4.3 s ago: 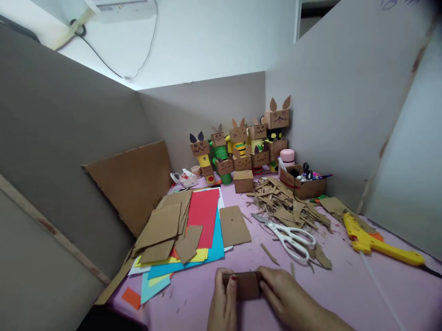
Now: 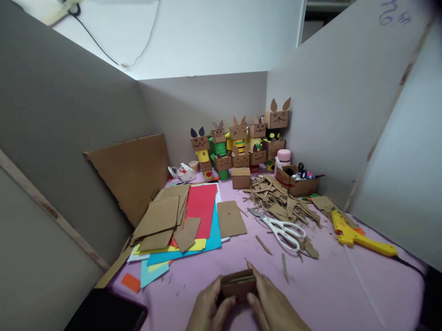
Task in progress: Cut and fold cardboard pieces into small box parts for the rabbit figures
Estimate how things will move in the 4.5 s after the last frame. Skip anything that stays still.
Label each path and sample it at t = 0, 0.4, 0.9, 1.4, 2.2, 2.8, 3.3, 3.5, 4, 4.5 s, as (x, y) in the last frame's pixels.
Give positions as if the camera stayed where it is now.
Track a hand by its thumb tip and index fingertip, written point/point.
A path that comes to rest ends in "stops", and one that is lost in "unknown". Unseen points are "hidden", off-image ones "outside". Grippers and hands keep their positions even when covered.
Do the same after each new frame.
small stack of brown cardboard rectangles: (239, 285) (239, 286) (238, 287) (237, 286) (237, 286) (236, 286) (237, 288) (240, 290) (266, 286) (263, 284)
left hand: (235, 295)/(242, 281) (235, 298)/(241, 290) (234, 298)/(241, 290) (234, 298)/(239, 285) (233, 297)/(237, 281) (234, 298)/(238, 292) (233, 299)/(237, 284) (235, 299)/(242, 293) (244, 290)/(254, 287) (247, 287)/(254, 283)
right hand: (253, 297)/(245, 265) (254, 293)/(244, 268) (248, 278)/(239, 291) (247, 275)/(235, 288) (240, 290)/(233, 279) (251, 318)/(240, 275) (254, 325)/(241, 270) (251, 308)/(237, 271) (266, 297)/(269, 296) (265, 293)/(271, 294)

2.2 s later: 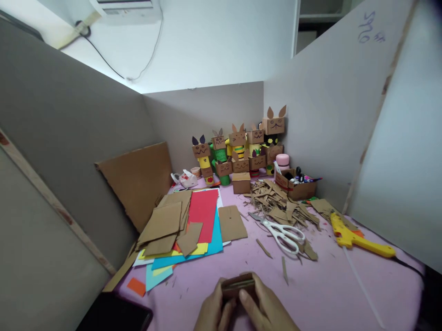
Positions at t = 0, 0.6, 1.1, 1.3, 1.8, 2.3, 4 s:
small stack of brown cardboard rectangles: (238, 286) (237, 286) (238, 289) (241, 290) (266, 286) (263, 284) (246, 247)
left hand: (234, 297)/(238, 282) (235, 297)/(239, 292) (234, 298)/(239, 285) (237, 298)/(243, 293) (245, 290)/(255, 287) (248, 287)/(255, 284) (246, 245)/(247, 241)
right hand: (241, 290)/(235, 280) (252, 318)/(241, 276) (256, 325)/(242, 272) (251, 307)/(238, 271) (267, 296)/(269, 296) (265, 292)/(271, 293) (257, 239)/(257, 246)

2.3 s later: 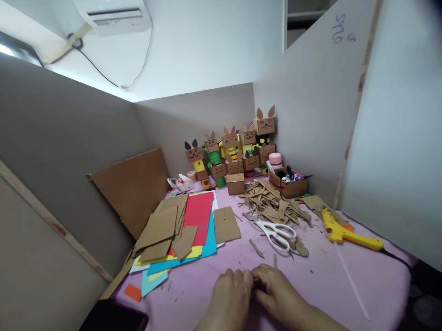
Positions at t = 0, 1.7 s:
small stack of brown cardboard rectangles: (254, 285) (237, 249)
left hand: (239, 288)/(247, 285) (236, 247)/(239, 243)
right hand: (256, 293)/(260, 293) (247, 240)/(248, 247)

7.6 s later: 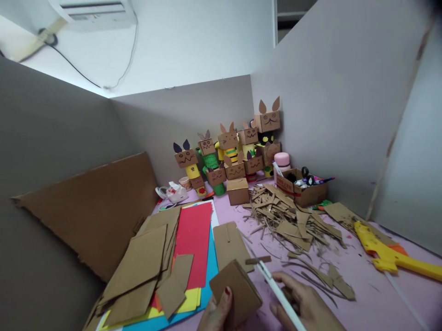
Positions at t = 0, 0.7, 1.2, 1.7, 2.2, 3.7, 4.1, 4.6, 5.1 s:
small stack of brown cardboard rectangles: (235, 292) (231, 289) (250, 309) (248, 329) (249, 320) (251, 318) (248, 322) (250, 328) outside
white-handled scissors: (275, 290) (274, 263) (284, 267) stops
right hand: (271, 310)/(262, 286) (287, 278)/(277, 266) (269, 311)/(266, 323) outside (263, 320)/(261, 330) (258, 298)/(256, 323) (258, 299)/outside (263, 306)/(252, 311) outside

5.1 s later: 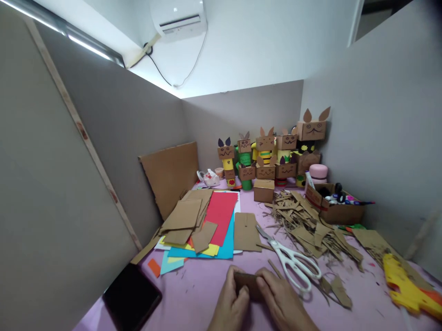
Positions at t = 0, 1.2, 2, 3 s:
left hand: (247, 288)/(247, 286) (252, 306)/(229, 275) (257, 289)/(248, 279) (266, 285)/(248, 279)
right hand: (258, 282)/(255, 293) (260, 282)/(259, 296) (260, 284)/(259, 298) (265, 275)/(258, 287)

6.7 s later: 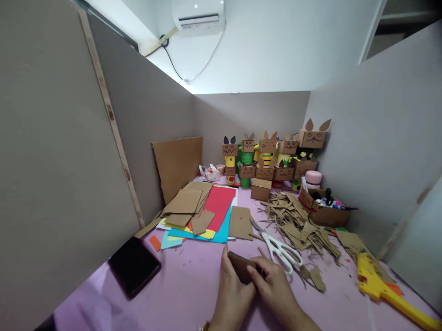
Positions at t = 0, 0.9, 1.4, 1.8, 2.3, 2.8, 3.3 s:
left hand: (254, 272)/(227, 247) (238, 247)/(239, 259) (237, 245)/(238, 257) (234, 247)/(237, 251) (247, 250)/(241, 258) stops
right hand: (248, 266)/(243, 267) (251, 272)/(247, 260) (262, 281)/(255, 286) (260, 281)/(254, 288) (261, 280)/(255, 285) (262, 275)/(254, 281) (262, 277)/(256, 285)

